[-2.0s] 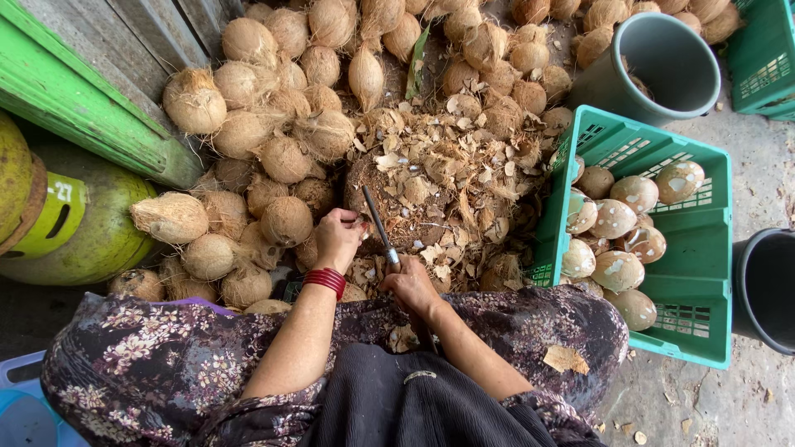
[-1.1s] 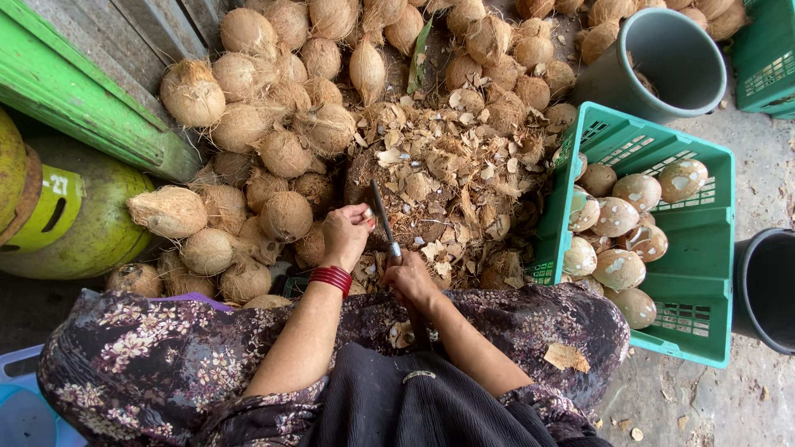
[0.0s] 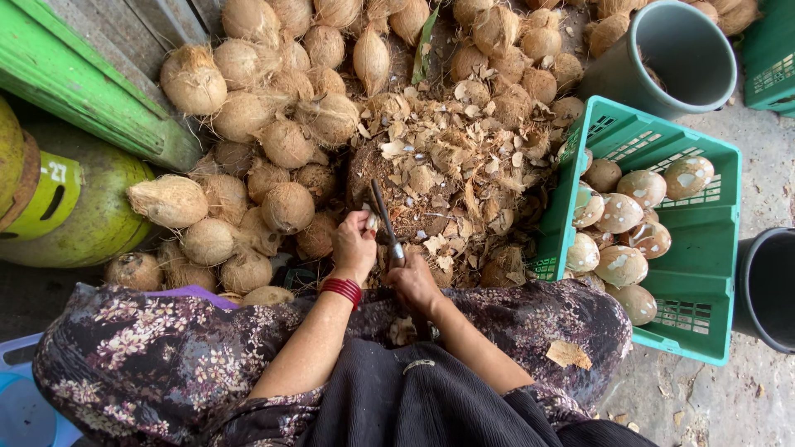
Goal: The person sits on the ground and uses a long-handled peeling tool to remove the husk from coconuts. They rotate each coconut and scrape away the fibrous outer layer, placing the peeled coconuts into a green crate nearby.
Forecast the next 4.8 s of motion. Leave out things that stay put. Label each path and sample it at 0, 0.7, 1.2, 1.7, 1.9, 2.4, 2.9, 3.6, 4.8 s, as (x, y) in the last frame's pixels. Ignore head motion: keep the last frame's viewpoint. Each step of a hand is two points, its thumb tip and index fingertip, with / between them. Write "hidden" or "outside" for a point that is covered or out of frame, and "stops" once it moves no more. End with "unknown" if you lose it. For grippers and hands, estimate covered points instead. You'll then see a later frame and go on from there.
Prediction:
long-handled cleaver: (389, 228) (376, 234) (388, 232) (387, 233) (401, 221) (381, 243) (406, 257) (395, 216) (473, 202)
small piece of coconut flesh: (371, 222) (365, 231) (369, 222) (366, 225) (369, 220) (373, 199) (629, 203) hidden hidden
round brown coconut: (288, 207) (288, 207) (288, 207) (288, 207) (288, 207) (288, 207) (288, 207) (312, 191) (363, 204)
left hand: (368, 233)/(367, 217) (361, 234)/(370, 225) (366, 234)/(367, 219) (359, 235)/(360, 220) (362, 231)/(360, 219) (373, 196)/(374, 191) (436, 191)/(439, 166) (332, 204)/(280, 169) (371, 235)/(363, 174)
right hand: (388, 280)/(392, 275) (391, 282)/(390, 277) (393, 279)/(392, 277) (388, 280)/(387, 276) (396, 271)/(399, 266) (378, 265)/(379, 266) (393, 274)/(390, 272) (394, 264)/(400, 262) (408, 268)/(417, 261)

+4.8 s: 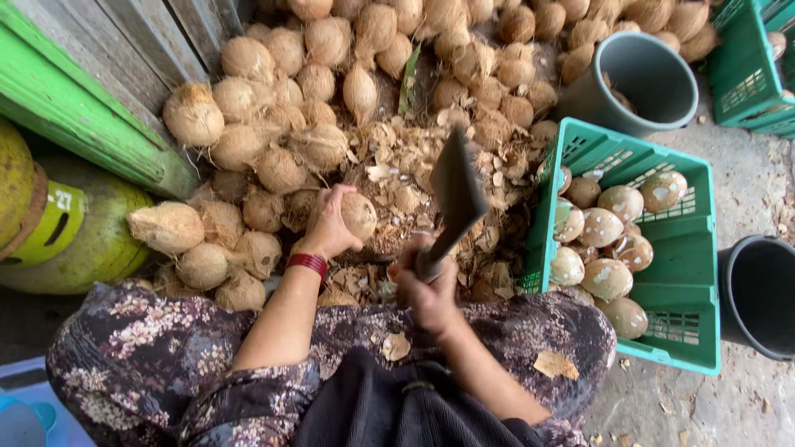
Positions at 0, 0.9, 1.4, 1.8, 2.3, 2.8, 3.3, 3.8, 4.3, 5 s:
long-handled cleaver: (452, 211) (416, 213) (387, 221) (400, 213) (385, 232) (378, 225) (389, 215) (395, 211) (383, 208) (385, 249)
left hand: (361, 248)/(352, 191) (360, 248)/(349, 193) (359, 248)/(346, 193) (363, 252)/(340, 196) (376, 237)/(345, 187) (368, 242)/(352, 194) (367, 241)/(351, 194) (365, 247)/(350, 193) (362, 247)/(349, 195) (357, 254)/(348, 201)
right hand: (395, 275)/(402, 268) (386, 265)/(392, 266) (378, 274)/(384, 271) (393, 267)/(394, 264) (384, 283)/(386, 279) (385, 280)/(389, 276) (392, 279)/(395, 275) (391, 274)/(397, 270) (382, 276)/(387, 272) (382, 297)/(388, 290)

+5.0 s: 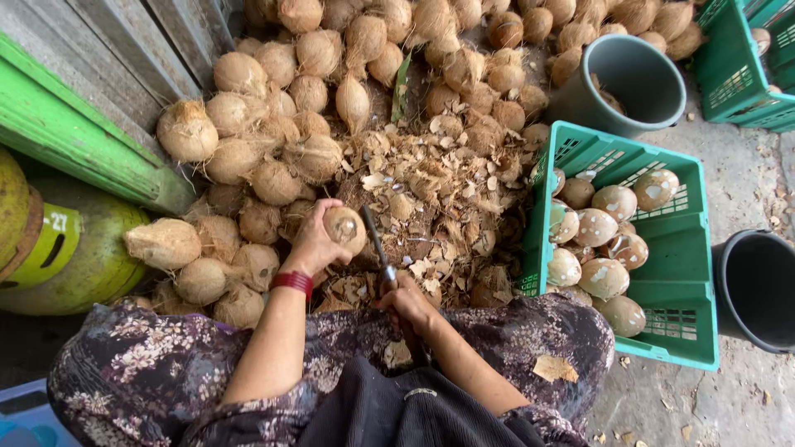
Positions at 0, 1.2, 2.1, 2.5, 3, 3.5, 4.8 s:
long-handled cleaver: (381, 255) (385, 238) (389, 211) (392, 237) (380, 209) (359, 227) (365, 227)
round brown coconut: (342, 231) (337, 226) (337, 218) (339, 224) (346, 210) (346, 215) (345, 242)
left hand: (354, 260)/(343, 207) (353, 254)/(334, 200) (352, 246)/(335, 200) (354, 248)/(337, 196) (361, 247)/(342, 192) (366, 228)/(343, 196) (369, 258)/(342, 201)
right hand: (380, 303)/(386, 295) (391, 291)/(393, 286) (383, 284)/(390, 280) (387, 289)/(392, 286) (380, 276)/(384, 274) (382, 279)/(377, 280) (400, 272)/(404, 265)

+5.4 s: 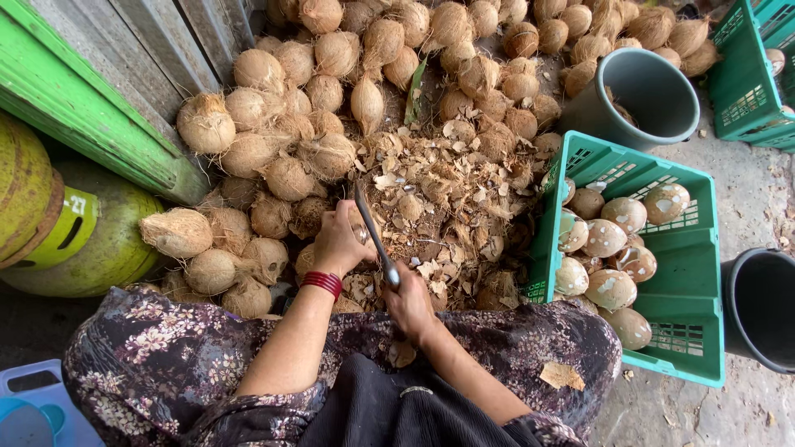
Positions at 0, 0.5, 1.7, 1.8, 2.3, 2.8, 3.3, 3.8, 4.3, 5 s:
long-handled cleaver: (374, 236) (386, 240) (394, 233) (395, 238) (389, 252) (381, 235) (404, 240) (382, 236) (381, 232) (376, 228)
right hand: (395, 279)/(390, 280) (391, 293)/(384, 283) (395, 291)/(396, 285) (397, 290)/(396, 281) (391, 295)/(392, 292) (390, 290)/(384, 285) (397, 283)/(396, 271) (386, 286)/(389, 281) (388, 289)/(388, 282) (393, 279)/(390, 276)

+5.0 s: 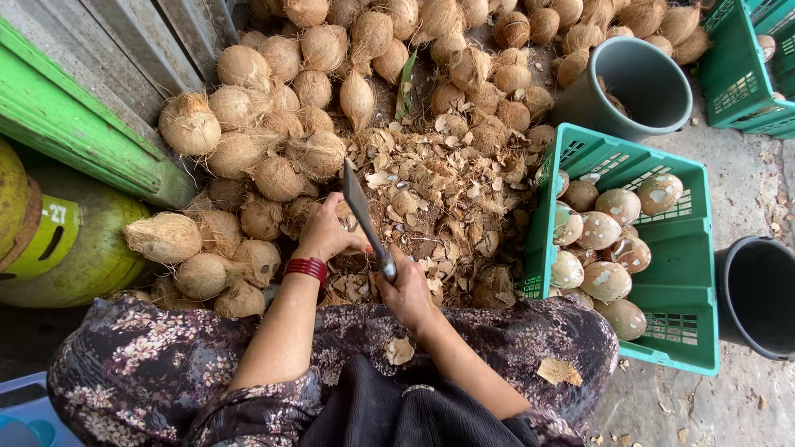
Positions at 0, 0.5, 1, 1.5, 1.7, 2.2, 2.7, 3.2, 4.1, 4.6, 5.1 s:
long-handled cleaver: (368, 226) (363, 230) (367, 228) (382, 215) (375, 232) (376, 237) (382, 239) (384, 239) (394, 217) (390, 226) (385, 233)

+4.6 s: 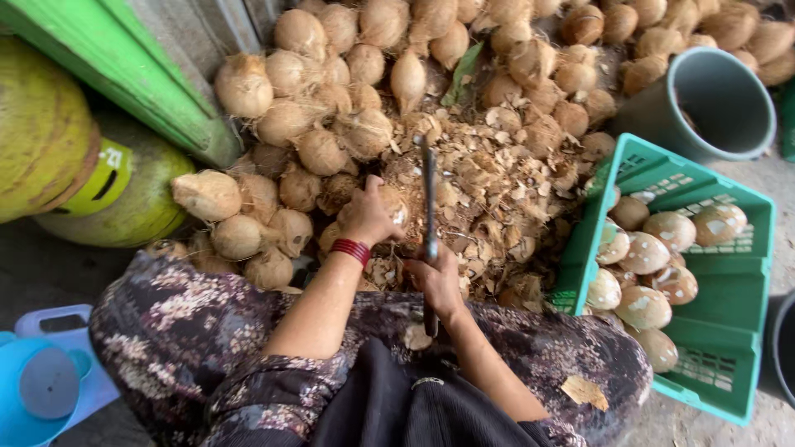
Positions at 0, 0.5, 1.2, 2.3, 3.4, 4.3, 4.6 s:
long-handled cleaver: (430, 216) (422, 222) (417, 227) (411, 214) (429, 214) (416, 220) (413, 230)
left hand: (405, 239)/(381, 185) (404, 232)/(376, 178) (400, 234)/(381, 185) (389, 222)/(384, 180) (393, 238)/(387, 183) stops

